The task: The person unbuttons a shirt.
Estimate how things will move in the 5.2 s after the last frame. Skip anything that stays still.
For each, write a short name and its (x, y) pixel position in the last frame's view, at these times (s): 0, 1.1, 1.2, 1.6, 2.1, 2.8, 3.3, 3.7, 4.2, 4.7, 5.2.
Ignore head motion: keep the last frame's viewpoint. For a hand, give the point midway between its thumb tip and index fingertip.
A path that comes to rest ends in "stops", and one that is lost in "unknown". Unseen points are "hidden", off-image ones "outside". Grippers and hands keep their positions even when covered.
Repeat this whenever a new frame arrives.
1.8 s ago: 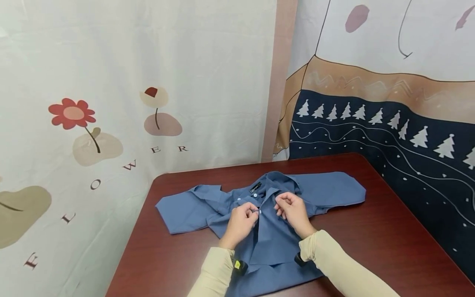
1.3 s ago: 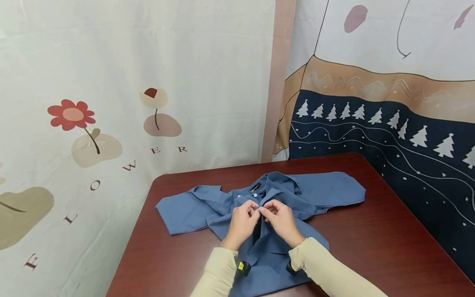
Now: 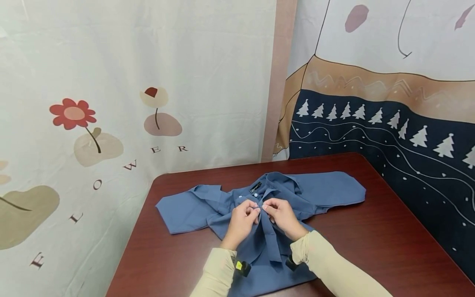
blue button-up shirt: (264, 223) (265, 222) (265, 222) (266, 220) (264, 219) (261, 205) (259, 195) (260, 197) stops
left hand: (253, 209) (249, 214) (249, 217) (255, 230) (254, 264) (240, 237) (231, 217) (229, 214) (258, 212) (253, 217) (258, 240)
right hand: (256, 207) (264, 210) (266, 213) (270, 226) (278, 254) (271, 231) (268, 213) (282, 214) (296, 216) (302, 214) (319, 221)

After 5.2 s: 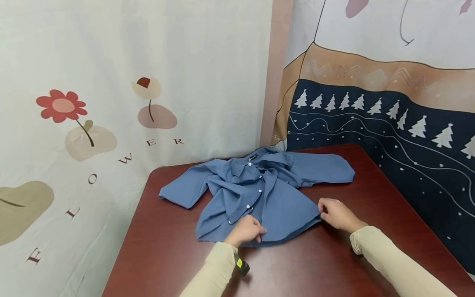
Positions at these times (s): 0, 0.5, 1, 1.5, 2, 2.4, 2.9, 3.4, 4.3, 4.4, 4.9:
left hand: (256, 233) (239, 225) (204, 229) (203, 228) (191, 224) (176, 230) (179, 235) (175, 232) (179, 236) stops
right hand: (316, 214) (298, 211) (250, 215) (244, 204) (254, 190) (258, 183) (247, 212) (247, 202) (240, 227) (239, 229) (234, 237)

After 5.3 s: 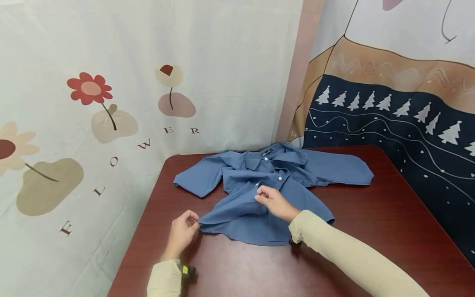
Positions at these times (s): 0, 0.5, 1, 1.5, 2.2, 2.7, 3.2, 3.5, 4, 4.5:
blue button-up shirt: (269, 186) (269, 189) (269, 190) (269, 191) (270, 194) (270, 203) (272, 210) (272, 210) (271, 207) (271, 204)
left hand: (191, 223) (195, 228) (203, 225) (232, 224) (222, 203) (211, 213) (211, 208) (213, 204) (231, 195) (275, 228)
right hand: (249, 200) (258, 211) (271, 213) (285, 222) (308, 200) (323, 216) (317, 200) (315, 191) (314, 191) (304, 216)

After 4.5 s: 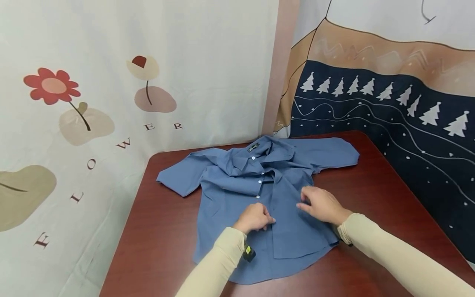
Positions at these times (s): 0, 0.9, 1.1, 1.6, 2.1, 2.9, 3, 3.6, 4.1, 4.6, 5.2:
blue button-up shirt: (260, 198) (260, 182) (259, 181) (259, 183) (259, 187) (260, 190) (260, 190) (259, 177) (259, 183) stops
left hand: (265, 221) (261, 185) (259, 186) (251, 196) (210, 197) (188, 223) (189, 223) (190, 196) (193, 229) (195, 210) (258, 221)
right hand: (294, 208) (270, 223) (272, 225) (272, 245) unknown

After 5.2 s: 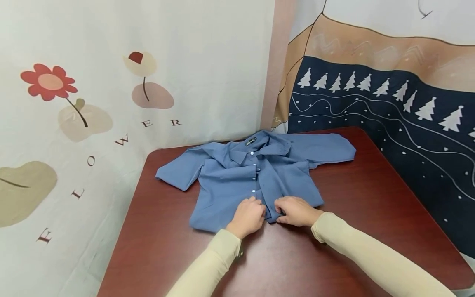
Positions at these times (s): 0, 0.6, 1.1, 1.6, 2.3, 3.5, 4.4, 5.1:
blue button-up shirt: (256, 177) (257, 179) (257, 181) (257, 183) (256, 183) (259, 194) (259, 201) (259, 201)
left hand: (255, 216) (259, 221) (240, 212) (240, 212) (248, 202) (232, 200) (231, 210) (231, 215)
right hand: (273, 218) (268, 218) (262, 222) (259, 227) (254, 221) (264, 201) (253, 173) (245, 167)

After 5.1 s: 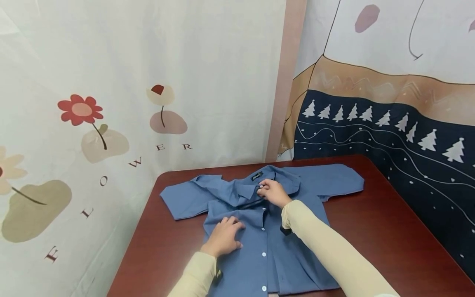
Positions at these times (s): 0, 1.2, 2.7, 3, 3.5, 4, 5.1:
left hand: (237, 238) (227, 228) (187, 216) (183, 218) (180, 224) (212, 188) (239, 185)
right hand: (251, 189) (259, 228) (327, 197) (331, 200) (331, 203) (264, 222) (241, 276)

